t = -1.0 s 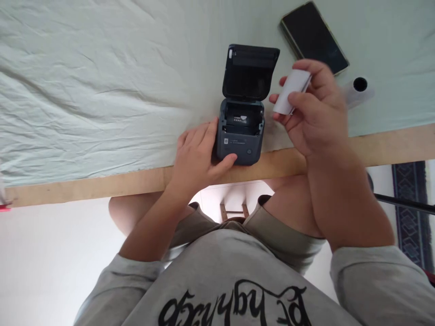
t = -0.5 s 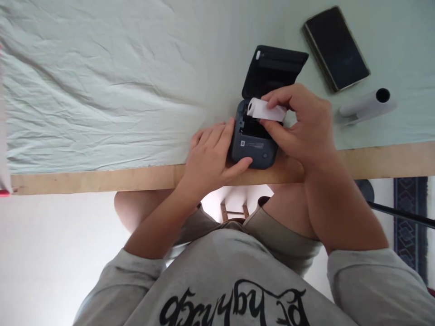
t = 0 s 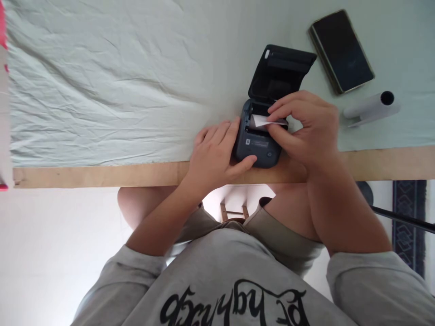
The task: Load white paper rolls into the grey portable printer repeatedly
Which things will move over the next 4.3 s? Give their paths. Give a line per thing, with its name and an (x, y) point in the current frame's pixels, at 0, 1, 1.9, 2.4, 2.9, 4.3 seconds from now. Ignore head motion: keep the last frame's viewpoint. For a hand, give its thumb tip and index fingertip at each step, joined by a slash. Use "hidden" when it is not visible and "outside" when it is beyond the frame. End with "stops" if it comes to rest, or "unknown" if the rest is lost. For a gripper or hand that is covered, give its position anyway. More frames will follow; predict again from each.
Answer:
white paper roll with narrow core: (266, 122) (262, 144) stops
left hand: (254, 155)/(238, 120) (250, 149)/(240, 121) (256, 157)/(254, 124) (254, 162)/(239, 116) (260, 170)/(236, 118) (251, 150)/(237, 116)
right hand: (269, 123)/(267, 129) (288, 113)/(319, 51) (266, 128)/(264, 101) (275, 125)/(268, 99) (268, 169)/(278, 95) (287, 112)/(288, 96)

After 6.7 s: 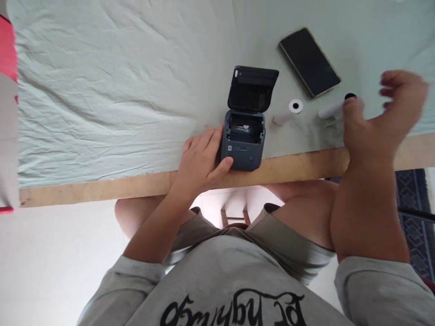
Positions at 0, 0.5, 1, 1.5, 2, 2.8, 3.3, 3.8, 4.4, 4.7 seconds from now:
white paper roll with wide black core: (336, 108) (345, 106) (317, 115) (299, 112) (245, 116) (239, 137) (244, 151) stops
left hand: (234, 157)/(222, 128) (233, 154)/(222, 127) (234, 155)/(223, 126) (234, 155)/(222, 127) (235, 159)/(224, 129) (231, 152)/(224, 129) (234, 155)/(224, 128) (235, 158)/(223, 128) (241, 171)/(237, 132) (239, 165)/(236, 132)
right hand: (332, 104)/(374, 78) (322, 115)/(340, 98) (299, 125)/(307, 105) (287, 128)/(292, 106) (240, 123)/(243, 119) (236, 154)/(241, 161) (261, 126)/(263, 108) (270, 109)/(275, 96) (248, 132)/(271, 151) (245, 131)/(269, 150)

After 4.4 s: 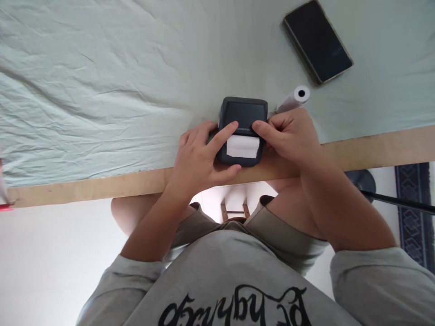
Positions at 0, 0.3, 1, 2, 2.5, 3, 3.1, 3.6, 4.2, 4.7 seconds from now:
white paper roll with wide black core: (243, 147) (243, 147) (243, 147) (243, 147) (243, 147) (243, 147) (243, 147) (242, 127) (405, 35) (338, 93)
left hand: (239, 167)/(235, 125) (238, 161)/(234, 125) (235, 158)/(231, 123) (246, 167)/(226, 121) (234, 153)/(224, 121) (230, 153)/(223, 120) (229, 153)/(223, 119) (230, 153)/(221, 120) (228, 151)/(223, 120) (232, 149)/(222, 119)
right hand: (246, 125)/(272, 145) (244, 124)/(269, 145) (247, 122)/(267, 144) (248, 116)/(270, 143) (255, 130)/(284, 140) (254, 103)/(271, 114) (252, 111)/(265, 116) (248, 126)/(242, 115) (390, 61)/(408, 59) (309, 104)/(332, 86)

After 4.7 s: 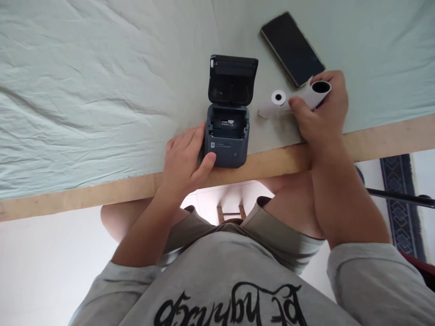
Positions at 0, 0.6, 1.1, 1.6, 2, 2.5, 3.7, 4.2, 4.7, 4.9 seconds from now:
white paper roll with narrow core: (272, 103) (272, 103) (272, 103) (273, 103) (260, 110) (266, 103) (228, 130) (226, 132) (228, 147) (228, 147)
left hand: (215, 152)/(208, 124) (215, 152)/(209, 124) (215, 152)/(210, 123) (215, 153)/(208, 124) (215, 152)/(208, 125) (216, 152)/(211, 124) (216, 151)/(209, 126) (224, 144)/(209, 127) (224, 150)/(208, 126) (224, 151)/(210, 126)
right hand: (289, 106)/(307, 90) (304, 106)/(327, 66) (268, 103)/(280, 69) (263, 109)/(265, 97) (258, 127)/(252, 103) (260, 121)/(264, 87) (229, 136)/(229, 143) (222, 153)/(230, 152) (245, 114)/(256, 76) (243, 117)/(256, 71)

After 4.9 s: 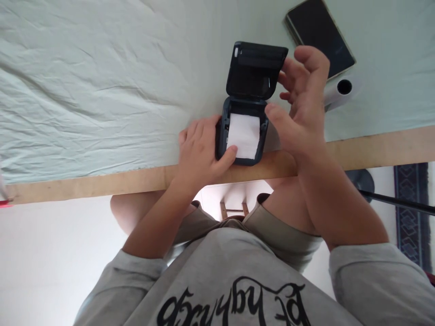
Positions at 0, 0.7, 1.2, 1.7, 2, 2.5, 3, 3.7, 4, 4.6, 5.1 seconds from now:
left hand: (238, 147)/(224, 120) (243, 155)/(233, 120) (239, 156)/(233, 123) (242, 165)/(225, 115) (243, 168)/(224, 116) (242, 166)/(224, 116) (242, 163)/(224, 116) (243, 161)/(215, 114) (243, 164)/(217, 115) (238, 154)/(217, 116) (209, 138)/(194, 122)
right hand: (263, 111)/(285, 60) (249, 118)/(249, 99) (249, 125)/(242, 102) (256, 117)/(250, 98) (257, 116)/(251, 98) (259, 125)/(255, 97) (266, 130)/(253, 102) (263, 125)/(250, 91) (259, 126)/(250, 82) (257, 123)/(252, 87) (252, 126)/(250, 90)

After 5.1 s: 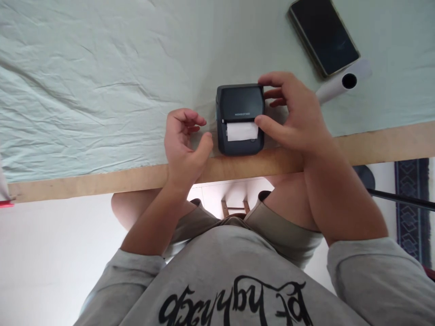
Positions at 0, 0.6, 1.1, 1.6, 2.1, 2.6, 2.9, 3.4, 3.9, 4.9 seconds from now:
white paper roll with narrow core: (242, 131) (242, 131) (239, 116) (240, 117) (242, 107) (314, 75) (299, 92) (283, 87) stops
white paper roll with wide black core: (338, 87) (338, 87) (338, 87) (338, 87) (338, 87) (338, 87) (338, 87) (338, 87) (338, 87) (317, 88)
left hand: (213, 133)/(197, 118) (208, 118)/(205, 128) (204, 122)/(212, 133) (202, 141)/(219, 138) (202, 143)/(221, 137) (202, 142)/(221, 138) (204, 141)/(220, 137) (204, 141)/(220, 138) (204, 139)/(220, 137) (205, 142)/(219, 141)
right hand: (255, 121)/(253, 85) (268, 78)/(268, 64) (243, 111)/(232, 101) (249, 117)/(230, 106) (249, 116)/(237, 100) (305, 77)/(317, 64) (272, 100)/(291, 101) (274, 104)/(283, 71) (329, 99)/(349, 70) (298, 106)/(308, 83)

